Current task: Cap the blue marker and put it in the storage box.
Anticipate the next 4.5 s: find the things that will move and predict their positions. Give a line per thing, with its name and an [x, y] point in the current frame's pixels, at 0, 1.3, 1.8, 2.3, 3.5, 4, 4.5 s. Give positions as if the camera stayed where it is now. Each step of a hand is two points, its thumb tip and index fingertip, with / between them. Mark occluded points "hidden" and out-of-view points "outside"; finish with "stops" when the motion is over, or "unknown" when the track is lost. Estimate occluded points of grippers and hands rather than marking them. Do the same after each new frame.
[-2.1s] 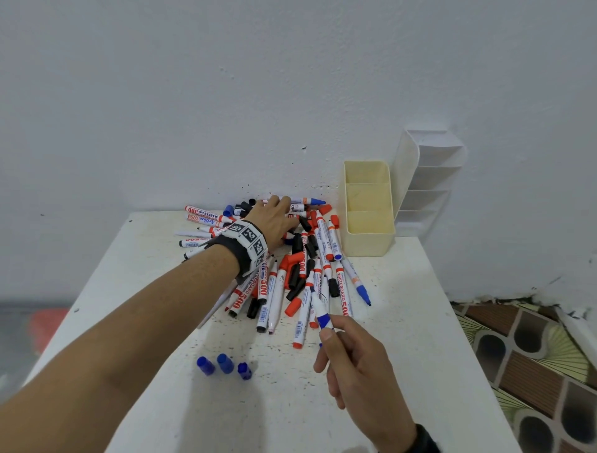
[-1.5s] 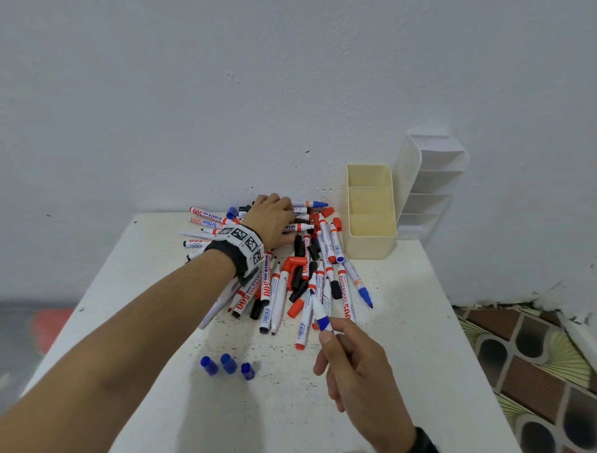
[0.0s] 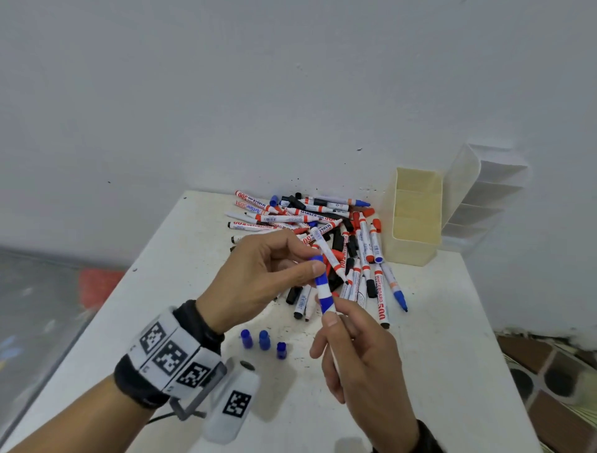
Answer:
white marker with blue band: [329, 316] [336, 348] [347, 334] [345, 336] [299, 337] [331, 358] [335, 352]
dark blue marker cap: [319, 268] [242, 324] stops
light blue marker cap: [274, 201] [274, 201] [276, 201] hidden [277, 291] [261, 314] [264, 317]
left hand: [315, 267]/[314, 261] [228, 277]/[241, 273] [271, 194]/[278, 197] [274, 177]/[269, 181] [276, 290]/[275, 276] [266, 314]/[268, 306] [280, 288]/[273, 288]
right hand: [326, 315]/[314, 296] [328, 328]/[319, 325] [339, 317]/[330, 309] [337, 318]/[330, 314] [294, 338]/[286, 321] [320, 338]/[313, 327] [325, 335]/[319, 325]

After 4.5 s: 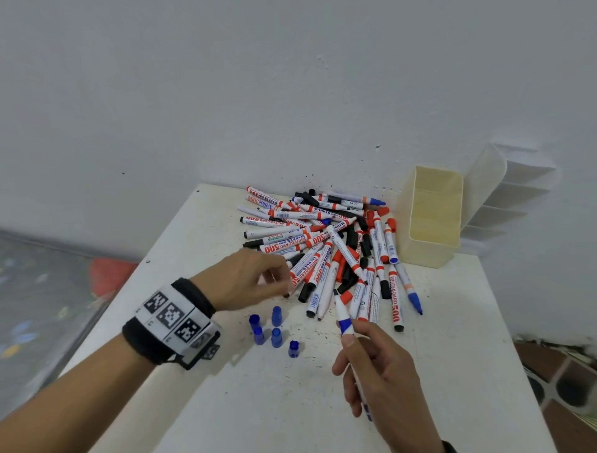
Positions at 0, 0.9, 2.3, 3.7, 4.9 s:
white marker with blue band: [352, 355] [383, 335] [363, 325] [447, 221] [416, 224]
tapered blue marker cap: [326, 222] hidden [321, 229] [477, 189] [417, 202]
left hand: [295, 286]/[287, 286] [334, 222]/[330, 217] [320, 238]/[323, 224] [208, 272]/[210, 259] [212, 279]/[221, 271]
right hand: [341, 337]/[335, 326] [368, 327]/[364, 314] [352, 312]/[343, 294] [454, 209]/[489, 175] [397, 269]/[413, 275]

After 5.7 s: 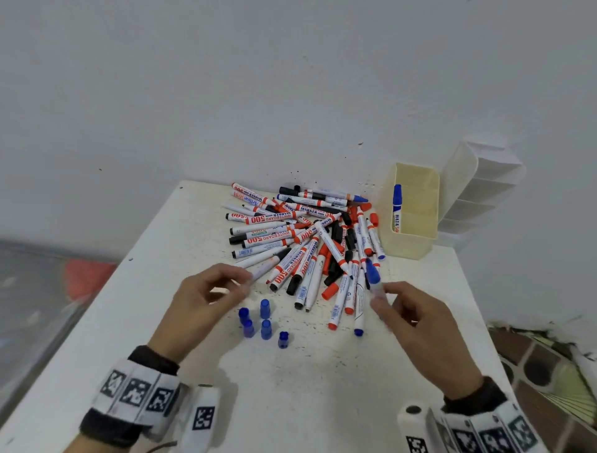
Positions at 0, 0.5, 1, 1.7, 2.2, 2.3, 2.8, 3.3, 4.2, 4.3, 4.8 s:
pale marker with blue neck: [379, 293] [333, 336] [331, 343] [342, 344] [346, 341] [346, 341] [332, 345] [311, 352] [322, 354] [333, 349] [345, 343]
blue marker cap: [248, 328] [248, 328] [248, 328] [248, 328] [248, 328] [248, 329] [249, 329] [250, 292] [285, 291] [291, 302] [290, 318]
dark blue marker cap: [284, 339] [285, 335] [302, 285] [291, 289] [290, 330] [288, 333] stops
left hand: [248, 283]/[251, 278] [300, 331]/[300, 315] [298, 283]/[299, 271] [292, 286]/[296, 274] [302, 326]/[305, 317] [301, 327]/[305, 317] [249, 324]/[250, 308] [253, 289]/[244, 286] [282, 286]/[280, 276] [293, 301]/[295, 292] [292, 319]/[299, 309]
right hand: [374, 301]/[373, 300] [330, 340]/[315, 334] [332, 341]/[314, 331] [339, 347]/[324, 341] [341, 344]/[328, 338] [341, 345]/[329, 341] [327, 350]/[316, 342] [308, 358]/[296, 351] [319, 355]/[305, 353] [331, 352]/[316, 348] [342, 346]/[328, 341]

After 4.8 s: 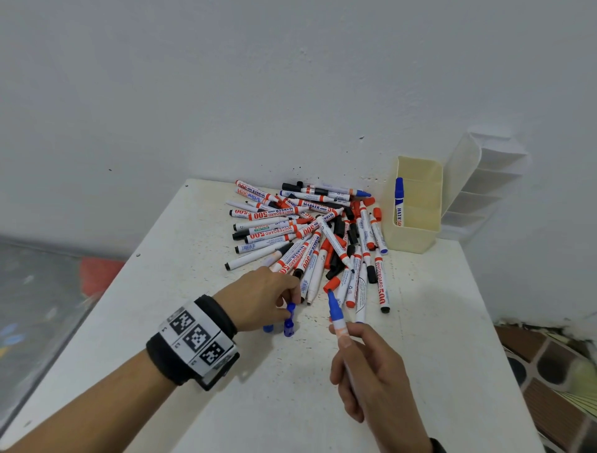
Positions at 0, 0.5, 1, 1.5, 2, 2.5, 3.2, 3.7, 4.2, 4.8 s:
pale marker with blue neck: [341, 333] [334, 333] [309, 340] [299, 341] [307, 341] [366, 329] [352, 333] [321, 339] [316, 342] [318, 331]
dark blue marker cap: [245, 309] [245, 309] [247, 307] [276, 278] [294, 294] [310, 321] [306, 329] stops
light blue marker cap: [264, 304] [264, 304] [264, 304] [264, 304] [264, 304] [264, 304] [264, 304] [281, 270] [291, 282] [308, 302]
left hand: [293, 312]/[300, 302] [257, 291]/[269, 278] [245, 301]/[253, 305] [271, 277]/[274, 267] [290, 290]/[294, 282] [321, 322]/[324, 313] [257, 294]/[272, 286] [268, 258]/[273, 253] [279, 270]/[286, 262] [300, 285]/[305, 288]
right hand: [339, 337]/[326, 332] [332, 336]/[319, 330] [307, 343]/[297, 340] [299, 346]/[287, 343] [306, 343]/[294, 341] [362, 329]/[349, 320] [347, 334]/[335, 331] [318, 342]/[306, 338] [313, 343]/[302, 336] [312, 331]/[301, 330]

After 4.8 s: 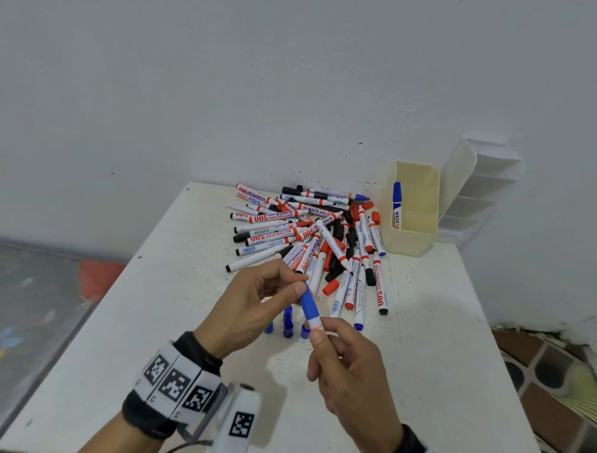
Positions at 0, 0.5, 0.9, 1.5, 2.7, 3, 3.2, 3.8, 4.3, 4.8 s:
pale marker with blue neck: [318, 331] [420, 221] [410, 214] stops
white marker with red label: [377, 238] [377, 238] [377, 238] [377, 238] [338, 335] [343, 341] [344, 344] [334, 364] [361, 352] [358, 358]
dark blue marker cap: [305, 331] [305, 331] [305, 331] [305, 331] [305, 331] [305, 329] [309, 298] [322, 310] [314, 320] [308, 331]
light blue marker cap: [308, 302] [445, 193] [416, 197] [407, 193] stops
left hand: [300, 286]/[305, 289] [227, 279]/[238, 274] [216, 281]/[225, 275] [217, 281]/[227, 275] [312, 329]/[317, 307] [313, 334]/[316, 317] [315, 300]/[318, 292] [322, 304]/[323, 304] [324, 325]/[329, 312] [314, 337]/[319, 310]
right hand: [312, 331]/[301, 330] [424, 211]/[431, 205] [411, 213]/[414, 216] [386, 243]/[391, 248] [345, 363]/[334, 366] [342, 344]/[338, 374] [344, 351]/[329, 360] [327, 346]/[308, 351] [358, 338]/[342, 344] [352, 342]/[337, 346]

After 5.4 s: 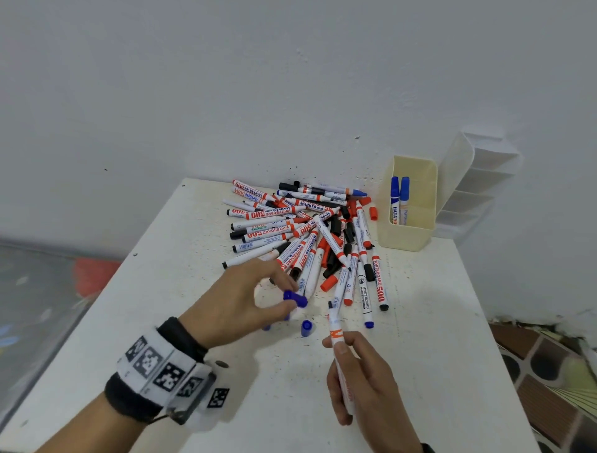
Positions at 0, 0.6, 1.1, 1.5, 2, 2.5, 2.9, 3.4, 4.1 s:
white marker with red label: [340, 356] [318, 349] [354, 354] [348, 352] [341, 350] [316, 356] [312, 365] [332, 349] [331, 348]
light blue marker cap: [267, 327] [267, 327] [267, 327] [266, 324] [265, 319] [287, 288] [295, 308] [263, 321] [266, 326]
dark blue marker cap: [296, 299] [300, 309] [290, 324] [287, 329] stops
left hand: [297, 303]/[291, 297] [298, 305]/[297, 298] [297, 332]/[301, 324] [293, 334]/[303, 320] [269, 319]/[268, 310] [280, 278]/[280, 272] [289, 302]/[284, 296] [266, 323]/[269, 315] [290, 304]/[297, 298]
right hand: [334, 342]/[320, 348] [310, 341]/[297, 347] [349, 334]/[332, 343] [344, 335]/[327, 343] [336, 337]/[322, 338] [310, 345]/[301, 348] [302, 345]/[294, 348] [324, 335]/[313, 335] [323, 336]/[314, 334]

